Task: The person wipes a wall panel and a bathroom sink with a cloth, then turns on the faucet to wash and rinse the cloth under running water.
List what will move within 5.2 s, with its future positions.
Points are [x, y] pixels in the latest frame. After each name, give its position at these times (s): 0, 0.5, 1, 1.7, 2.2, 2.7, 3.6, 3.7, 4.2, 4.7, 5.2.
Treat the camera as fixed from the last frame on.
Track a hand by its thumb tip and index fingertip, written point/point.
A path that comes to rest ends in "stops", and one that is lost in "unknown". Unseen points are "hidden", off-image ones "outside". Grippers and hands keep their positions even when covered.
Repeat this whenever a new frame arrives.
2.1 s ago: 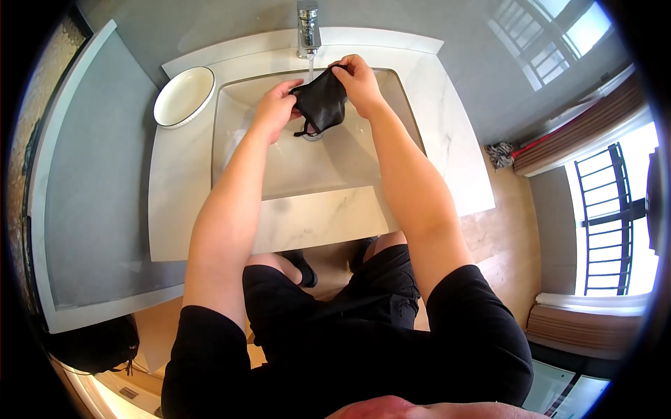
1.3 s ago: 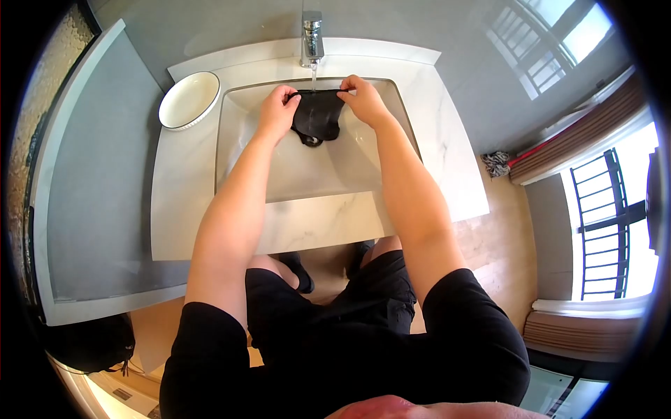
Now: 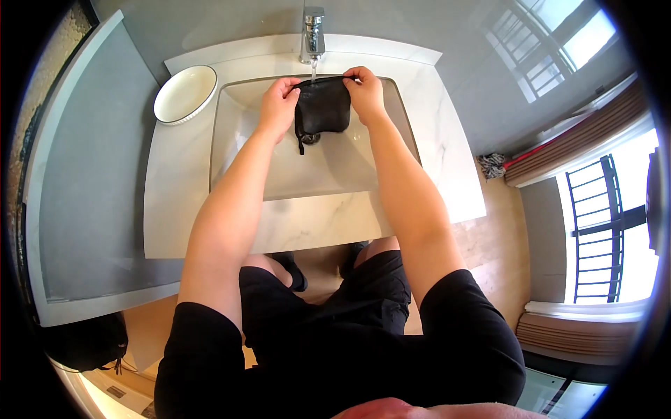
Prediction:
black cloth: [322, 106] [306, 106] [304, 102] [311, 110] [318, 106] [317, 115] [319, 111] [313, 110] [315, 116] [306, 118] [319, 109]
left hand: [299, 90]/[300, 81] [289, 83]/[288, 75] [283, 79]/[282, 71] [290, 87]/[288, 85] [306, 90]/[313, 92] [309, 100]/[314, 89] [307, 94]/[314, 107] [306, 90]/[315, 111] [318, 98]/[322, 119] [302, 94]/[312, 104] [316, 111]/[306, 87]
right hand: [345, 79]/[346, 75] [320, 86]/[320, 80] [319, 85]/[320, 82] [326, 79]/[318, 81] [330, 80]/[323, 79] [322, 86]/[318, 87] [318, 80]/[313, 88] [315, 83]/[308, 88] [324, 84]/[311, 86] [311, 85]/[305, 86] [321, 86]/[309, 98]

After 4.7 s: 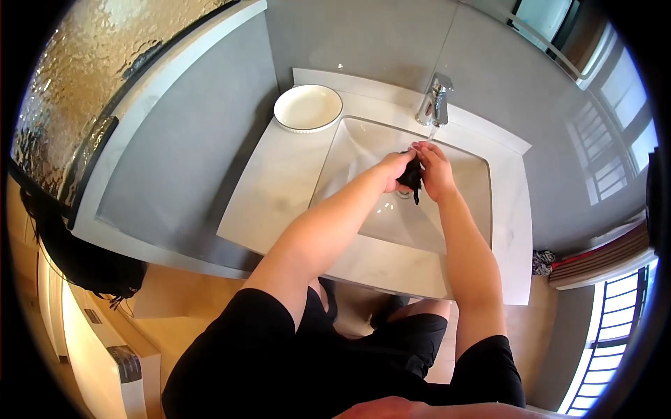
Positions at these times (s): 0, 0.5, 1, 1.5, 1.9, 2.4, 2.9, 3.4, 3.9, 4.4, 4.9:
black cloth: [411, 174] [422, 169] [416, 169] [405, 170] [409, 173] [420, 168] [418, 163] [427, 163] [429, 168] [430, 166] [413, 170]
left hand: [415, 151]/[418, 162] [421, 170]/[416, 145] [418, 147]/[430, 160] [414, 147]/[411, 158] [416, 151]/[414, 157] [422, 161]/[425, 157] [423, 161]/[422, 150] [424, 163]/[432, 146] [424, 176]/[425, 151] [425, 153]/[426, 148] [425, 144]/[431, 163]
right hand: [425, 147]/[418, 145] [431, 149]/[417, 156] [420, 153]/[421, 156] [434, 157]/[436, 161] [437, 152]/[437, 152] [446, 111]/[447, 95] [445, 112]/[447, 95] [443, 149]/[422, 152] [438, 151]/[428, 153] [441, 148]/[435, 154] [419, 150]/[420, 150]

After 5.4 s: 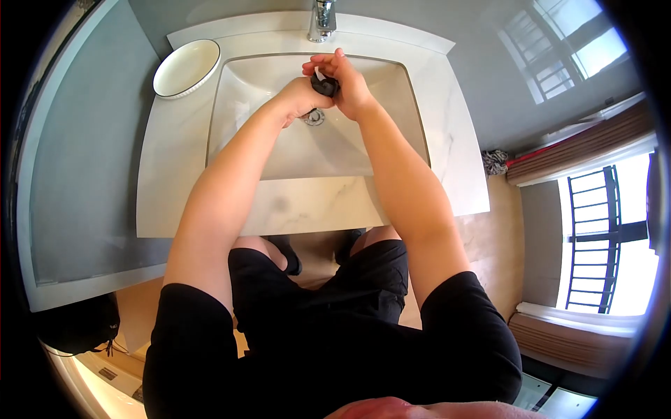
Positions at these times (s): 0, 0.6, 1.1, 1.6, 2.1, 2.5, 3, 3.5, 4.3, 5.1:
black cloth: [325, 86] [304, 81] [297, 81] [290, 69] [292, 71] [313, 71] [332, 77] [349, 88] [332, 89] [356, 82]
left hand: [334, 104]/[329, 101] [314, 91]/[308, 93] [311, 82]/[310, 82] [310, 68]/[298, 81] [304, 67]/[299, 83] [320, 86]/[312, 79] [308, 63]/[299, 55] [290, 60]/[283, 62] [297, 67]/[291, 69] [291, 77]/[292, 73]
right hand: [338, 51]/[311, 63] [329, 58]/[313, 70] [334, 59]/[317, 72] [332, 60]/[316, 75] [319, 64]/[310, 75] [306, 69]/[304, 75] [322, 59]/[323, 59] [353, 63]/[350, 72] [339, 55]/[327, 77] [385, 43]/[374, 61]

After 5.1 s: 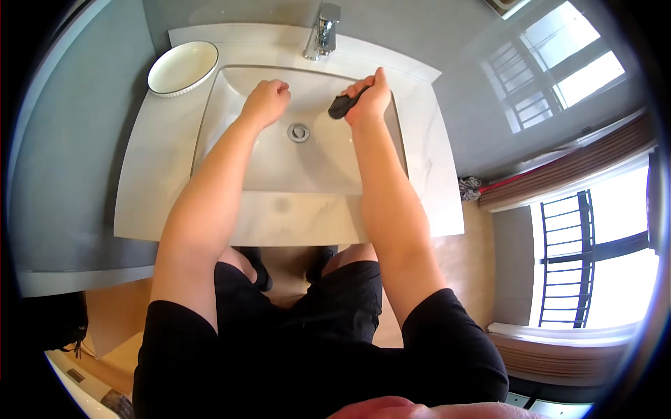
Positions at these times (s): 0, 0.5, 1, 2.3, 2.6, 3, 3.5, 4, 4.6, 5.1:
black cloth: [347, 103] [368, 102] [364, 103] [314, 132] [289, 98] [513, 149] [546, 213] [529, 237] [550, 364] [539, 368]
left hand: [285, 91]/[285, 87] [277, 97]/[277, 91] [288, 102]/[286, 100] [317, 111]/[319, 139] [290, 89]/[275, 107] [564, 172]/[556, 119] [570, 232]/[578, 196] [548, 251]/[549, 225] [502, 401]/[542, 357] [582, 319]/[591, 317]
right hand: [379, 68]/[367, 84] [408, 79]/[399, 90] [395, 78]/[389, 88] [422, 159]/[411, 149] [483, 163]/[478, 156] [491, 164]/[476, 141] [514, 205]/[497, 183] [522, 228]/[505, 230] [599, 284]/[567, 361] [555, 293]/[521, 321]

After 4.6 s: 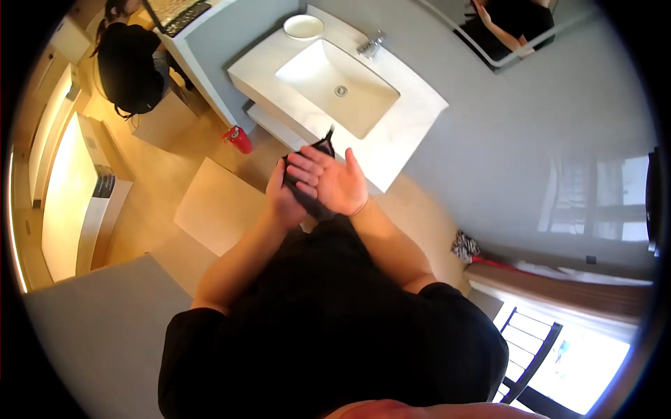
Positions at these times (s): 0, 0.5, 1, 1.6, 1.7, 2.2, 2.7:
black cloth: [308, 180] [302, 172] [451, 130] [375, 135] [352, 145] [342, 162] [388, 163]
left hand: [276, 158]/[303, 153] [346, 182]/[330, 143] [401, 128]/[385, 106] [338, 128]/[361, 111] [315, 140]/[336, 121] [333, 157]/[331, 130] [306, 171]/[325, 169]
right hand: [354, 146]/[303, 148] [345, 159]/[319, 155] [479, 146]/[445, 114] [402, 100]/[364, 98] [371, 117]/[338, 116] [337, 132]/[312, 135] [405, 144]/[389, 136]

